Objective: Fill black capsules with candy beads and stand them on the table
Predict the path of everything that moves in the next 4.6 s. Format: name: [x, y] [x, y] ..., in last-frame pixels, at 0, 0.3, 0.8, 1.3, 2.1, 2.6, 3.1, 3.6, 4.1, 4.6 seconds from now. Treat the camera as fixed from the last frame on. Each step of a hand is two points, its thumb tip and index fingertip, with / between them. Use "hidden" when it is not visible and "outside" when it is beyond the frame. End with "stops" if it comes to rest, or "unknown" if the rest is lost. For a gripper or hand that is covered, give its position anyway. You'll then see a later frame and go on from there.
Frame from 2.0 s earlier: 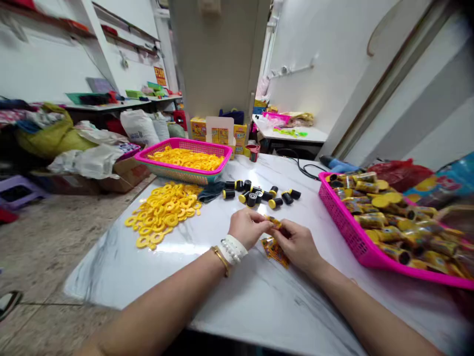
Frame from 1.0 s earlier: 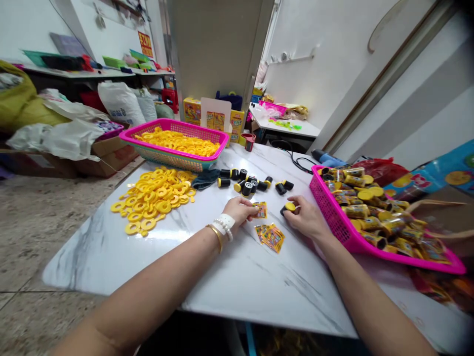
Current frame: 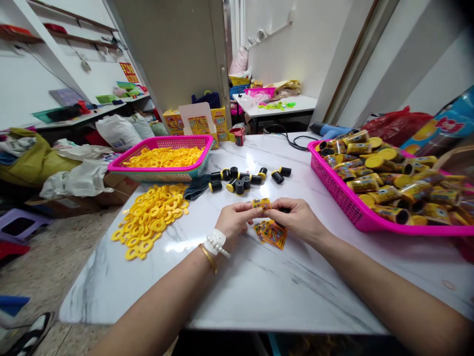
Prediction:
black capsule with yellow cap: [284, 211] [278, 205] [272, 201] [270, 207] [259, 210] [261, 207] [262, 213] [262, 219] [284, 253] hidden
yellow printed sleeve label: [261, 204] [255, 205] [256, 204] [259, 208] [255, 210] [259, 208] [260, 213] [262, 218] [280, 250] hidden
left hand: [266, 210]/[259, 213] [256, 202]/[248, 207] [252, 201]/[248, 204] [258, 203]/[255, 208] [268, 219]/[265, 207] [261, 206]/[261, 202] [259, 206]/[262, 221] [259, 202]/[262, 218] [260, 200]/[262, 215] [269, 229]/[269, 231]
right hand: [263, 212]/[265, 216] [278, 208]/[268, 199] [272, 202]/[270, 196] [268, 212]/[269, 203] [272, 216]/[265, 203] [267, 215]/[268, 203] [266, 214]/[262, 202] [269, 219]/[265, 206] [294, 249]/[285, 240] outside

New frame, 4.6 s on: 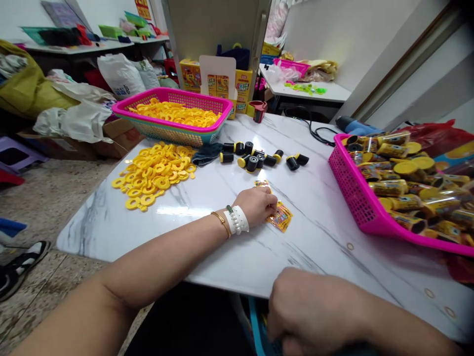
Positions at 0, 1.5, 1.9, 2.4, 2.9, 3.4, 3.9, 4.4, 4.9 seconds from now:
black capsule with yellow cap: [301, 159] [301, 159] [301, 159] [301, 159] [301, 159] [297, 158] [288, 174] [281, 180] [280, 182]
yellow printed sleeve label: [273, 210] [275, 192] [286, 188] [282, 183] [271, 184] [264, 189] [263, 183] stops
left hand: [273, 210]/[272, 212] [283, 191]/[272, 196] [278, 180]/[277, 192] [281, 184]/[276, 188] [274, 185]/[272, 189] [269, 186]/[264, 190] [261, 178]/[262, 180] stops
right hand: [283, 349]/[285, 349] [278, 192]/[278, 199] [292, 180]/[287, 196] [286, 186]/[282, 194] [280, 186]/[275, 193] [296, 162]/[287, 155] [294, 175]/[290, 168] [283, 182]/[279, 175] [280, 183]/[278, 178]

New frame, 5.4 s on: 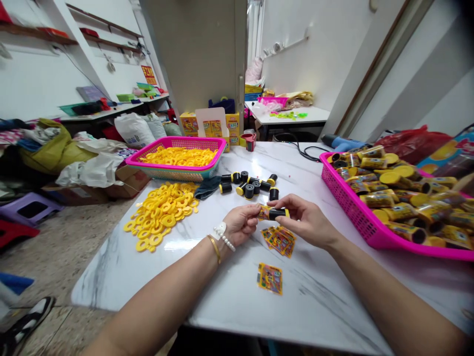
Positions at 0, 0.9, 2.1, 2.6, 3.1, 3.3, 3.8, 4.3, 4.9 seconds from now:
black capsule with yellow cap: [274, 209] [273, 210] [266, 211] [268, 216] [261, 220] [267, 224] [320, 299] [335, 340] [279, 252]
yellow printed sleeve label: [264, 213] [266, 209] [262, 211] [265, 215] [258, 219] [263, 224] [317, 300] [336, 342] [277, 250]
left hand: [261, 208]/[262, 209] [272, 213]/[269, 208] [275, 215]/[271, 207] [263, 198]/[267, 218] [262, 198]/[261, 220] [267, 202]/[265, 227] [327, 282]/[315, 302] [355, 323]/[333, 338] [280, 248]/[276, 249]

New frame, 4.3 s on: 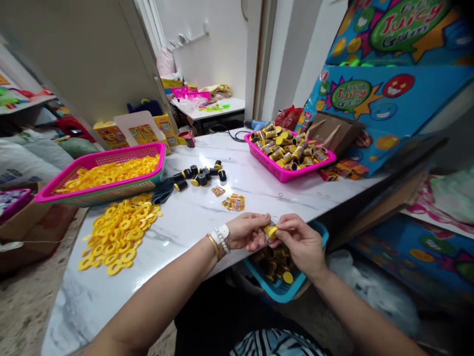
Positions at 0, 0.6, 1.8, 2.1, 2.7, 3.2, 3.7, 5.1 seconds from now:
black capsule with yellow cap: [270, 232] [232, 207] [211, 199] [210, 200] hidden hidden hidden hidden
yellow printed sleeve label: [269, 230] [231, 205] [210, 198] [209, 199] hidden hidden hidden hidden
black capsule with yellow cap: [218, 165] [218, 165] [218, 165] [218, 165] [218, 165] [218, 165] [246, 182] [235, 184]
yellow printed sleeve label: hidden hidden hidden hidden hidden [220, 209] [222, 217] [215, 193]
left hand: [273, 217]/[270, 232] [231, 202]/[232, 207] [207, 189]/[211, 199] [205, 192]/[214, 199] [234, 228]/[235, 225] [218, 210]/[218, 210] [220, 211]/[220, 214] [202, 188]/[208, 199]
right hand: [277, 234]/[279, 229] [242, 219]/[238, 204] [217, 201]/[215, 194] [216, 202]/[214, 197] [282, 270]/[270, 273] [220, 164]/[209, 163] [243, 184]/[244, 178] [217, 186]/[224, 197]

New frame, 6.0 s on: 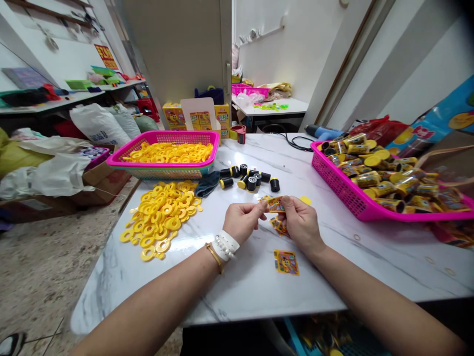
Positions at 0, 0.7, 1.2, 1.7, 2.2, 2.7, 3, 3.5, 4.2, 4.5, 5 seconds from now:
black capsule with yellow cap: [305, 202] [305, 202] [304, 203] [279, 200] [276, 201] [281, 204] [275, 204] [264, 213] [265, 209] [263, 214] [261, 214]
yellow printed sleeve label: [275, 204] [267, 204] [263, 206] [262, 203] [261, 201] [267, 204] [269, 203] [260, 210] [261, 208] [260, 212] [259, 213]
left hand: [268, 200]/[269, 216] [267, 207]/[263, 208] [261, 203]/[258, 205] [261, 202]/[260, 203] [258, 200]/[256, 201] [264, 201]/[264, 206] [270, 206]/[262, 201] [270, 207]/[269, 208] [271, 208]/[269, 208] [270, 210]/[268, 208] [273, 218]/[273, 212]
right hand: [285, 195]/[277, 208] [268, 207]/[269, 220] [298, 203]/[295, 194] [282, 201]/[281, 197] [277, 204]/[279, 198] [274, 212]/[282, 201] [272, 216]/[278, 200] [271, 220]/[268, 205] [269, 216]/[270, 206] [270, 210]/[269, 211] [268, 213]/[272, 217]

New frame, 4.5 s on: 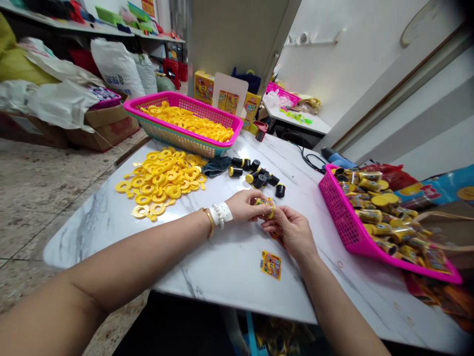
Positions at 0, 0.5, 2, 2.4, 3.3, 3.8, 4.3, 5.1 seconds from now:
yellow printed sleeve label: [270, 264] [270, 264] [270, 264] [280, 256] [260, 227] [277, 205] [277, 204] [273, 204]
black capsule with yellow cap: [267, 211] [266, 210] outside outside outside hidden hidden hidden
yellow printed sleeve label: [264, 208] [263, 209] outside outside outside hidden hidden hidden
left hand: [277, 209]/[272, 207] [276, 218]/[276, 212] [272, 261]/[272, 253] [274, 245]/[277, 248] [260, 214]/[259, 217] [278, 201]/[271, 212] [276, 203]/[272, 205] [275, 204]/[269, 206]
right hand: [275, 209]/[272, 211] [272, 211]/[272, 217] outside [295, 272]/[291, 257] [259, 216]/[262, 226] [286, 201]/[278, 215] [286, 203]/[279, 217] [278, 207]/[274, 219]

